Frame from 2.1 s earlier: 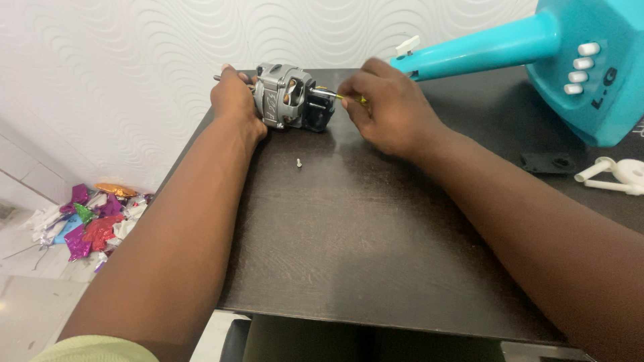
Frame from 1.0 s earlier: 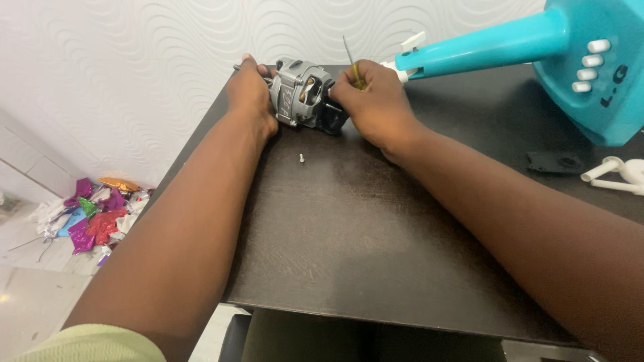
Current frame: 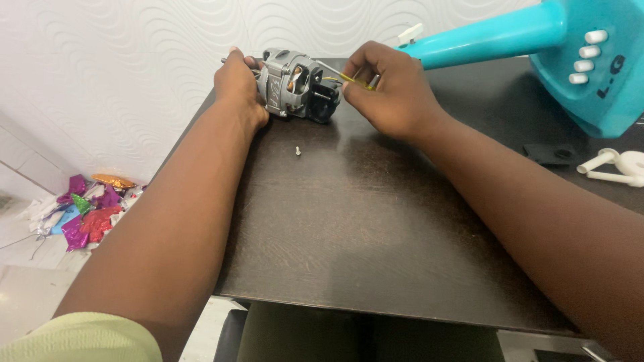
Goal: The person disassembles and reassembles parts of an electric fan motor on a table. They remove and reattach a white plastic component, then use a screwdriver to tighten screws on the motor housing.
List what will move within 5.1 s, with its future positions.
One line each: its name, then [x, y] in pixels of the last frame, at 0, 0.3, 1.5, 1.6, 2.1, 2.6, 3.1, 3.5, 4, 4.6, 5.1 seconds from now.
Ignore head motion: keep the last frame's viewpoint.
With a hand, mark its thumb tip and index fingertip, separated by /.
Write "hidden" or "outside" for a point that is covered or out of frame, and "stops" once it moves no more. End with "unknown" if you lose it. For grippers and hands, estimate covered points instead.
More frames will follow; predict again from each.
yellow-handled screwdriver: [350, 79] [344, 87] [354, 90] [355, 88] [352, 75] [353, 69] [351, 65] [350, 73] [349, 84] stops
left hand: [231, 50]/[249, 62] [228, 50]/[246, 62] [228, 51]/[248, 62] [229, 53]/[248, 64] [235, 52]/[253, 64] [243, 48]/[260, 62] [243, 47]/[260, 59] [229, 51]/[248, 62] [224, 52]/[242, 62] stops
right hand: [345, 88]/[350, 76] [354, 89]/[358, 92] [353, 98]/[356, 90] [357, 96]/[354, 83] [334, 86]/[341, 80] [330, 83]/[335, 92] [336, 77]/[341, 93] [353, 92]/[343, 61] [350, 91]/[347, 81] [349, 91]/[349, 79] [355, 93]/[350, 77]

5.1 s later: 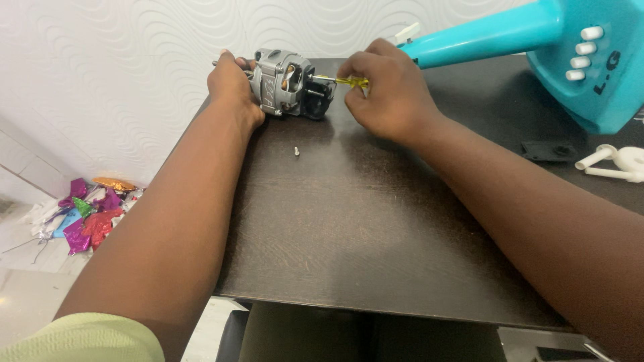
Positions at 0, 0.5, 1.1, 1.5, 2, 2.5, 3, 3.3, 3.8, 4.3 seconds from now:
grey metal fan motor: [287, 83] [288, 84] [288, 84] [289, 85] [289, 85] [298, 88] stops
yellow-handled screwdriver: [349, 81] [350, 88] [350, 87] [350, 86] [350, 89] [352, 70] [360, 67] [361, 68] [358, 67] [349, 52]
left hand: [221, 54]/[240, 64] [224, 53]/[242, 64] [225, 54]/[242, 64] [224, 55]/[243, 65] [226, 54]/[244, 65] [238, 50]/[257, 64] [240, 49]/[257, 63] [240, 49]/[257, 63] [240, 48]/[257, 61] [236, 52]/[255, 63]
right hand: [353, 93]/[347, 77] [342, 96]/[337, 79] [347, 97]/[338, 78] [349, 93]/[339, 76] [353, 95]/[342, 79] [329, 84]/[337, 84] [329, 81]/[336, 89] [327, 81]/[332, 86] [327, 81]/[332, 86] [347, 71]/[355, 69]

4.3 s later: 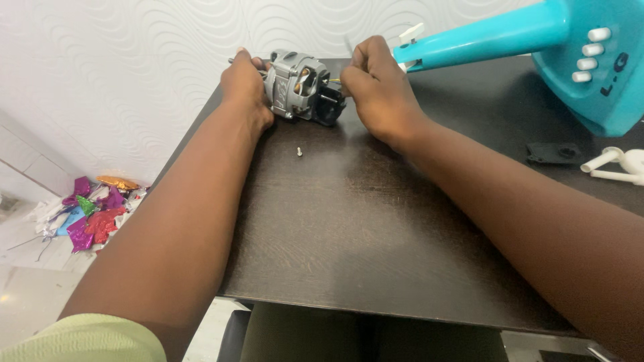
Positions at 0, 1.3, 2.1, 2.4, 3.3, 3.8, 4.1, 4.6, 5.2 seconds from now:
grey metal fan motor: [300, 86] [289, 85] [288, 83] [285, 80] [284, 79] [285, 79] [284, 80] [286, 81] [296, 86]
yellow-handled screwdriver: [352, 52] [373, 42] [367, 63] [366, 62] [366, 61] [364, 59] [363, 63] [365, 63] [380, 37]
left hand: [239, 52]/[258, 63] [226, 54]/[245, 62] [228, 59]/[241, 66] [227, 63]/[237, 71] [231, 61]/[235, 70] [232, 62]/[235, 69] [230, 61]/[234, 68] [231, 61]/[236, 68] [234, 59]/[247, 68]
right hand: [350, 72]/[358, 70] [352, 47]/[345, 57] [355, 52]/[356, 59] [348, 54]/[356, 58] [351, 47]/[353, 55] [355, 53]/[351, 54] [340, 74]/[347, 59] [341, 76]/[346, 58] [354, 52]/[352, 65]

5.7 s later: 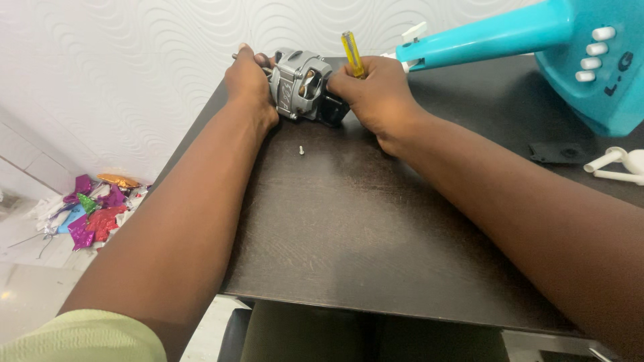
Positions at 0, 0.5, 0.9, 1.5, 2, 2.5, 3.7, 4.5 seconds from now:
grey metal fan motor: [304, 85] [303, 87] [302, 86] [297, 84] [292, 87] [289, 82] stops
yellow-handled screwdriver: [353, 58] [355, 60] [350, 65] [344, 82] [341, 84] [320, 110] [300, 125] [298, 139]
left hand: [241, 48]/[259, 61] [241, 50]/[258, 62] [242, 49]/[259, 58] [237, 52]/[265, 56] [236, 67]/[249, 66] [223, 56]/[212, 61] [276, 124]/[281, 132] [252, 159]/[240, 162]
right hand: [331, 82]/[336, 89] [332, 77]/[337, 89] [338, 84]/[343, 88] [328, 94]/[338, 82] [324, 95]/[334, 88] [308, 117]/[305, 100] [290, 133]/[291, 120] [299, 150]/[289, 134]

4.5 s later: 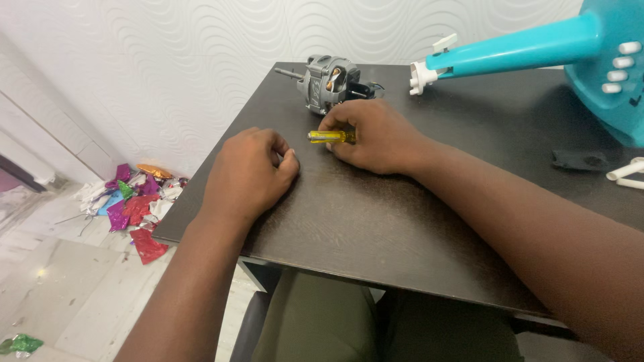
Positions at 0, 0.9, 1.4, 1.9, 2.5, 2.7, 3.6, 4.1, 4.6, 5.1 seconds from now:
yellow-handled screwdriver: [333, 137] [334, 133] [334, 135] [337, 128] [336, 128] [337, 127] [339, 126] [338, 125] [342, 115] [381, 75]
left hand: [290, 153]/[279, 156] [318, 153]/[295, 141] [319, 151]/[306, 138] [309, 144]/[304, 143] [260, 155]/[253, 155] [259, 156]/[238, 151] [248, 151]/[216, 175] [249, 148]/[222, 172] [295, 142]/[270, 153] [330, 121]/[287, 69]
right hand: [334, 147]/[325, 132] [328, 145]/[323, 130] [328, 149]/[319, 124] [329, 141]/[319, 118] [331, 139]/[320, 124] [333, 141]/[322, 124] [333, 140]/[323, 126] [332, 139]/[323, 126] [331, 129]/[335, 119] [359, 99]/[374, 66]

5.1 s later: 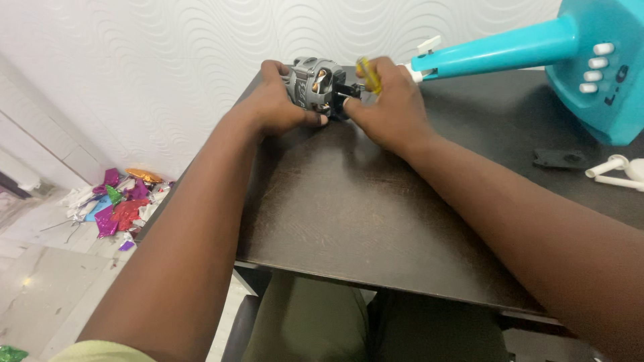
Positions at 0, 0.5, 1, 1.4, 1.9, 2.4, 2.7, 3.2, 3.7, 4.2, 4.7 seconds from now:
grey metal fan motor: [317, 85] [328, 86] [339, 55] [339, 58] [338, 72] [339, 74] [334, 73] [335, 72] [338, 70] [341, 71] [335, 72]
yellow-handled screwdriver: [370, 77] [369, 85] [410, 57] [410, 63] [394, 89] [394, 91] [391, 89] [389, 89] [392, 87] [392, 89] [397, 85]
left hand: [320, 123]/[277, 71] [319, 113]/[298, 70] [337, 69]/[307, 27] [334, 47]/[317, 24] [330, 49]/[317, 49] [351, 91]/[316, 48] [341, 99]/[304, 47] [329, 102]/[306, 52] [333, 80]/[307, 45] [318, 82]/[309, 40] [314, 75]/[307, 48]
right hand: [349, 102]/[363, 69] [351, 97]/[357, 84] [372, 75]/[373, 67] [374, 77]/[373, 84] [381, 88]/[367, 95] [381, 90]/[366, 94] [377, 74]/[365, 86] [375, 71]/[370, 87] [377, 74]/[370, 86] [376, 71]/[375, 85] [396, 60]/[378, 84]

